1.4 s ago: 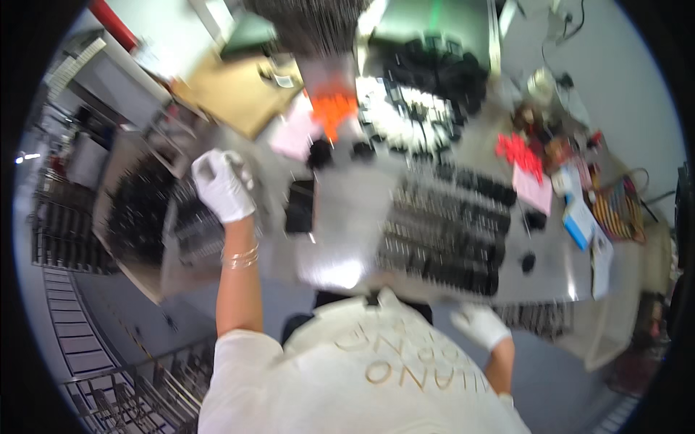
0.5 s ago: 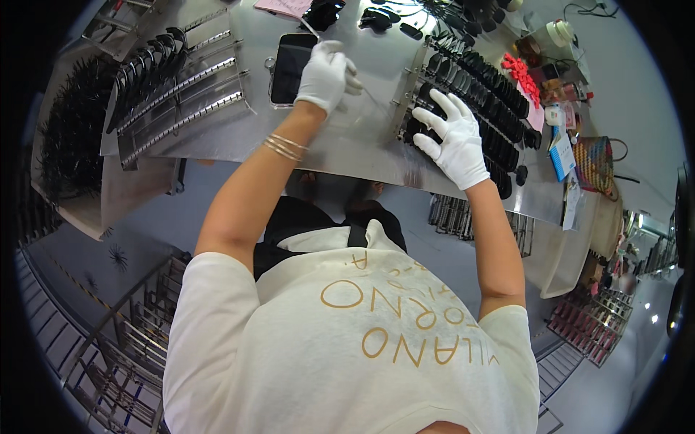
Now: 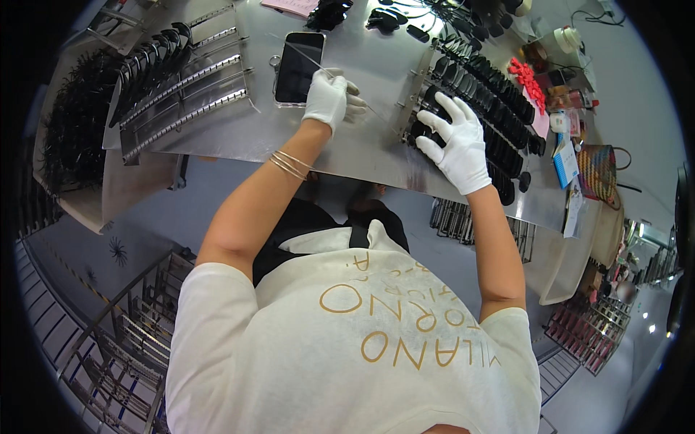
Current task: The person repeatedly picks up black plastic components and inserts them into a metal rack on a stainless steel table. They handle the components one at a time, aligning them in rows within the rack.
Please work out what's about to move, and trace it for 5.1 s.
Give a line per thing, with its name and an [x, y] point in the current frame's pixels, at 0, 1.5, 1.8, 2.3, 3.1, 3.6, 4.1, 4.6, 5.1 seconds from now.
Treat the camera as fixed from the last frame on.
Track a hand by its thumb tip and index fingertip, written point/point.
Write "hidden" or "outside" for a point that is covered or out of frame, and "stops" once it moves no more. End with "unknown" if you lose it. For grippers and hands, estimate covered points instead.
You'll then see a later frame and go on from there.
metal rack filled with small black lenses: [474, 114] [470, 129] [490, 128] [443, 129] [542, 114] [535, 108] [623, 147] [632, 226] hidden
small red clip: hidden hidden hidden [502, 70] [514, 107] [514, 102] [635, 118] [643, 202] hidden
left hand: [341, 74]/[337, 66] [384, 118]/[376, 141] [366, 147]/[368, 133] [344, 156]/[348, 116] [468, 123]/[461, 124] [460, 135]/[452, 146] [621, 277]/[630, 234] unknown
right hand: [418, 140]/[423, 115] [495, 149]/[497, 132] [508, 181]/[520, 167] [499, 75]/[500, 75] [513, 115]/[512, 103] [503, 97]/[518, 90] [623, 209]/[617, 219] [617, 280]/[616, 289] unknown

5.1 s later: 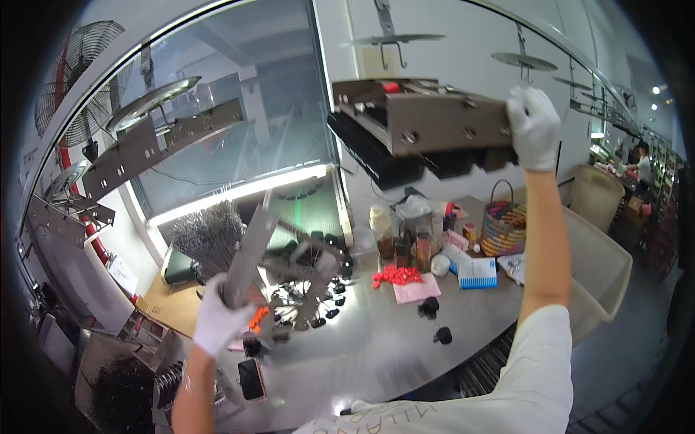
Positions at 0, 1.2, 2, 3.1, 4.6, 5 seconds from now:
empty slotted metal rack: [285, 260] [365, 376] [327, 364] stops
black spoked wheel of lenses: hidden [322, 257] [360, 343] stops
pair of curved black visors on a sprue: hidden [208, 293] [208, 293] [158, 285] [217, 371] hidden
left hand: [252, 307]/[230, 281] [327, 422]/[313, 409] [281, 373]/[292, 376] [151, 360]/[153, 357] [122, 374]/[126, 373] [207, 372]/[205, 359]
right hand: [507, 91]/[516, 104] [320, 261]/[324, 259] [275, 317]/[257, 343] [168, 295]/[169, 288] [211, 363]/[221, 363] [217, 315]/[225, 317]

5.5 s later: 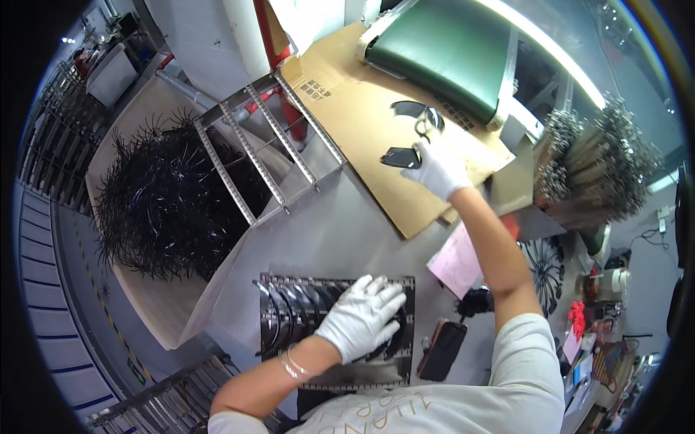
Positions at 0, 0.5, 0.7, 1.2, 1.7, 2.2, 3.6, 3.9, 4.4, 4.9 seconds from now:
metal rack with curved black visors: [337, 329] [337, 329] [337, 329] [337, 329] [337, 329] [337, 329] [336, 310] [341, 318] stops
thin metal rod: hidden hidden hidden hidden hidden hidden [129, 269] [192, 302] [200, 289] [231, 298]
pair of curved black visors on a sprue: [413, 132] [305, 361] [274, 357] [299, 396] [336, 431] [283, 383] stops
curved black visor: hidden [453, 308] [415, 299] [410, 280] hidden hidden hidden hidden hidden hidden
left hand: [397, 323]/[399, 296] [340, 336]/[347, 325] [274, 355]/[283, 353] [279, 389]/[278, 375] [317, 405]/[316, 402] [203, 345]/[202, 324] [42, 271]/[65, 282] [193, 302]/[191, 294] [206, 289]/[203, 277] [238, 292]/[241, 295]
right hand: [406, 174]/[420, 148] [450, 301]/[443, 300] [418, 292]/[417, 299] [412, 287]/[415, 284] [344, 381]/[339, 381] [284, 361]/[301, 347] [360, 367]/[362, 361] [284, 290]/[282, 268] [286, 281]/[287, 250] [283, 284]/[288, 248]

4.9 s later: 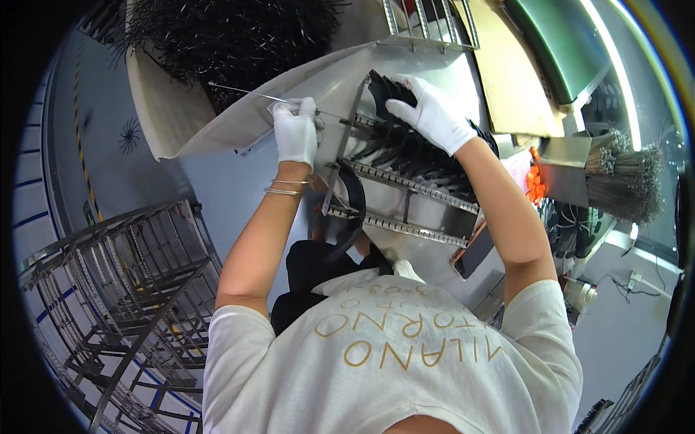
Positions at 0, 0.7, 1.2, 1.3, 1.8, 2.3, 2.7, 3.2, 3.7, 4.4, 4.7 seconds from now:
metal rack with curved black visors: [413, 171] [413, 171] [413, 171] [413, 171] [418, 178] [420, 179] [397, 151] [392, 146] [410, 149] [482, 191] [482, 191]
thin metal rod: [293, 103] [302, 102] [325, 109] [336, 119] [331, 120] hidden hidden hidden hidden hidden hidden
pair of curved black visors on a sprue: [356, 206] [356, 206] [356, 206] [356, 206] [369, 217] [375, 227] [324, 193] [311, 180] [324, 173] [370, 203] [370, 203]
left hand: [310, 98]/[308, 104] [276, 79]/[293, 93] [318, 94]/[323, 115] [325, 97]/[326, 123] [313, 96]/[319, 127] [332, 145]/[331, 114] [299, 107]/[296, 87] [285, 90]/[288, 80] [309, 97]/[320, 81] [475, 289]/[496, 279] [485, 301]/[506, 287]
right hand: [387, 103]/[398, 78] [385, 96]/[397, 76] [389, 99]/[400, 76] [408, 106]/[416, 80] [463, 125]/[464, 114] [486, 134]/[493, 123] [469, 120]/[465, 131] [479, 129]/[472, 130] [438, 216]/[442, 209] [527, 307]/[529, 301] [574, 239]/[577, 236]

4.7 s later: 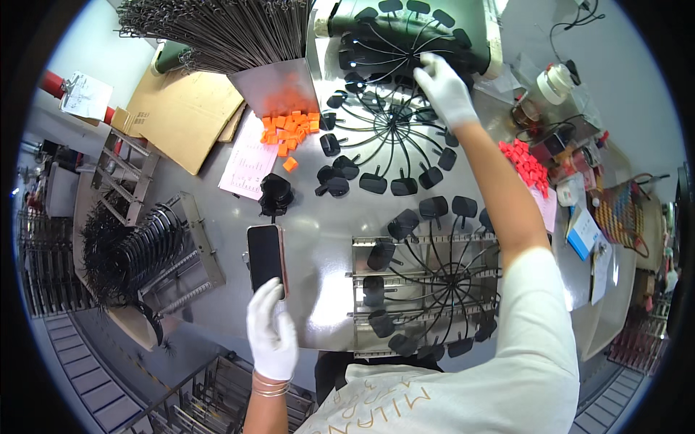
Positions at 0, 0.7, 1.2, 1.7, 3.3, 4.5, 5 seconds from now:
black spoked wheel of lenses: [410, 56] [282, 226] [197, 322] [328, 323] [230, 267] [238, 311] [344, 389]
black spoked wheel of lenses: [393, 125] [393, 125] [400, 112] [352, 313] hidden hidden hidden
stack of small black lenses: hidden hidden hidden hidden hidden [323, 316] [432, 353]
left hand: [283, 316]/[280, 286] [271, 247]/[304, 187] [236, 344]/[152, 286] [371, 380]/[350, 249] [216, 285]/[219, 257] [244, 312]/[236, 291] outside/[323, 415]
right hand: [422, 73]/[430, 63] [329, 251]/[313, 232] [399, 92]/[405, 92] [359, 298]/[359, 275] [280, 332]/[276, 321] [304, 337]/[306, 316] [422, 365]/[422, 345]

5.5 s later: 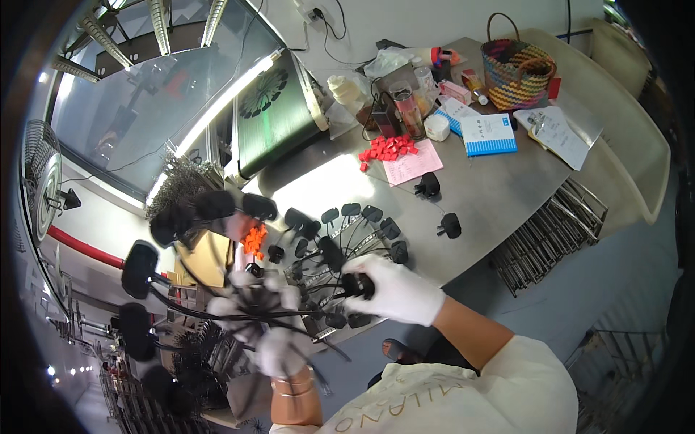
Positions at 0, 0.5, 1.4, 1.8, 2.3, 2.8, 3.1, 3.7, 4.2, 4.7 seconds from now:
black spoked wheel of lenses: [258, 309] [299, 311] [304, 333] [276, 357] [270, 381] [277, 392] [249, 350] [228, 307] [242, 328] hidden
stack of small black lenses: [358, 285] [367, 274] [376, 271] [377, 284] [335, 275] [298, 299] [359, 306] [352, 317] [303, 366] [285, 369]
left hand: [230, 311]/[230, 282] [299, 333]/[252, 281] [311, 367]/[299, 324] [278, 379]/[280, 353] [281, 402]/[285, 370] [286, 412]/[297, 385] [269, 363]/[269, 339] [239, 313]/[249, 306] [255, 344]/[250, 317] [281, 374]/[299, 370]
right hand: [349, 294]/[355, 273] [358, 293]/[355, 266] [372, 276]/[352, 253] [370, 281]/[342, 261] [343, 290]/[322, 279] [300, 310]/[281, 297] [361, 320]/[321, 311] [353, 335]/[324, 331] [305, 376]/[298, 373] [288, 378]/[267, 358]

